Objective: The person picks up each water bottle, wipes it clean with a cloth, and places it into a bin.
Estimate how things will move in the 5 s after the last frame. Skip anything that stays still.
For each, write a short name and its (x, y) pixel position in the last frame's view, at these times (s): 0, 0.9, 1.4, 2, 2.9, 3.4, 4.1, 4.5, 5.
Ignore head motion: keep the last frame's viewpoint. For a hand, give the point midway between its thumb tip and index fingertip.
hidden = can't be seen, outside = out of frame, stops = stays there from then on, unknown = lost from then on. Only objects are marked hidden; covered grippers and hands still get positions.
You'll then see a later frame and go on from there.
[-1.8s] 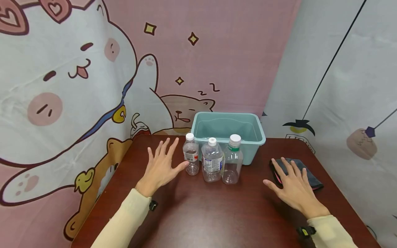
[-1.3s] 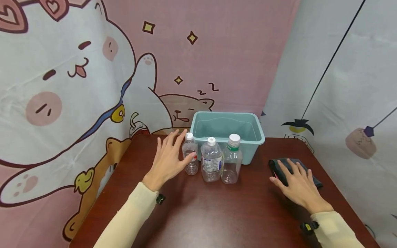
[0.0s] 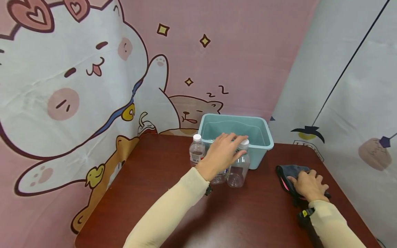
dark gray and pink cloth: (300, 181) (291, 176) (278, 175) (261, 170) (259, 176) (262, 192) (263, 197) (263, 195) (261, 181)
left hand: (252, 144) (254, 145) (256, 146) (258, 148) stops
right hand: (301, 179) (298, 169) (285, 167) (265, 159) (262, 169) (258, 182) (258, 189) (257, 182) (264, 169)

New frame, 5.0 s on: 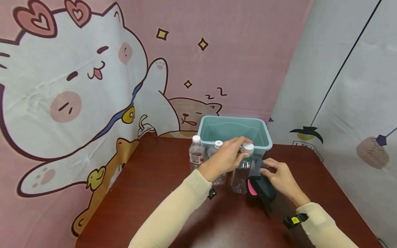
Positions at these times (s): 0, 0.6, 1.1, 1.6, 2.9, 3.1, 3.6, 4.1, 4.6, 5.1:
dark gray and pink cloth: (261, 181) (260, 172) (258, 169) (261, 173) (263, 197) (263, 197) (263, 197) (264, 194) (263, 188) (263, 178)
right hand: (263, 169) (259, 157) (259, 154) (261, 161) (261, 189) (261, 190) (262, 188) (257, 181) (260, 174) (263, 165)

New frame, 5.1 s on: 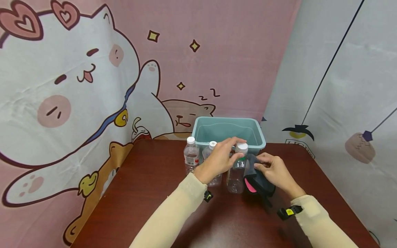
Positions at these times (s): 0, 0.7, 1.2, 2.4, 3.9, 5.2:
dark gray and pink cloth: (258, 177) (254, 168) (253, 170) (257, 177) (259, 196) (258, 177)
right hand: (257, 164) (254, 152) (253, 154) (257, 166) (258, 187) (256, 162)

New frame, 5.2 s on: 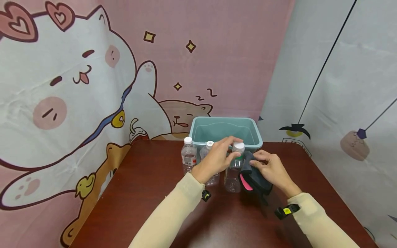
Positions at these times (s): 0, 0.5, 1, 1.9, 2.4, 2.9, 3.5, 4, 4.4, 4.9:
dark gray and pink cloth: (255, 176) (250, 168) (250, 168) (259, 168) (261, 168) (261, 168) (256, 164) (250, 166) (253, 172) (254, 186)
right hand: (253, 161) (250, 152) (251, 152) (261, 155) (264, 155) (265, 155) (258, 151) (250, 152) (252, 161) (252, 172)

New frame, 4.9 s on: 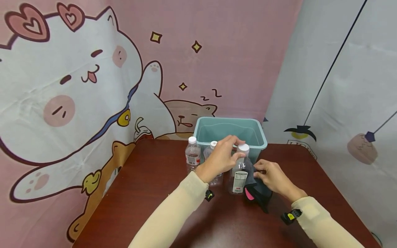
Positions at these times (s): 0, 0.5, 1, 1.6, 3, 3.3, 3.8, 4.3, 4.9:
dark gray and pink cloth: (257, 187) (259, 196) (259, 195) (258, 185) (250, 168) (255, 173) (256, 187) (259, 196) (259, 197)
right hand: (256, 174) (257, 189) (257, 188) (256, 172) (253, 156) (256, 161) (257, 174) (258, 188) (258, 189)

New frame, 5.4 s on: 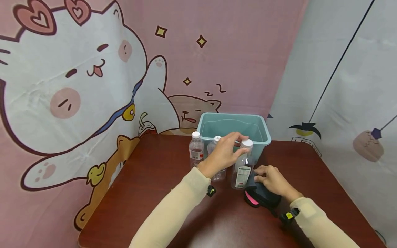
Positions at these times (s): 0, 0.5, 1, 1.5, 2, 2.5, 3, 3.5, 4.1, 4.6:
dark gray and pink cloth: (261, 190) (260, 180) (261, 173) (257, 165) (256, 165) (257, 168) (260, 176) (261, 188) (261, 193) (262, 193)
right hand: (256, 177) (259, 167) (261, 160) (259, 150) (258, 149) (258, 155) (262, 164) (262, 179) (262, 184) (258, 182)

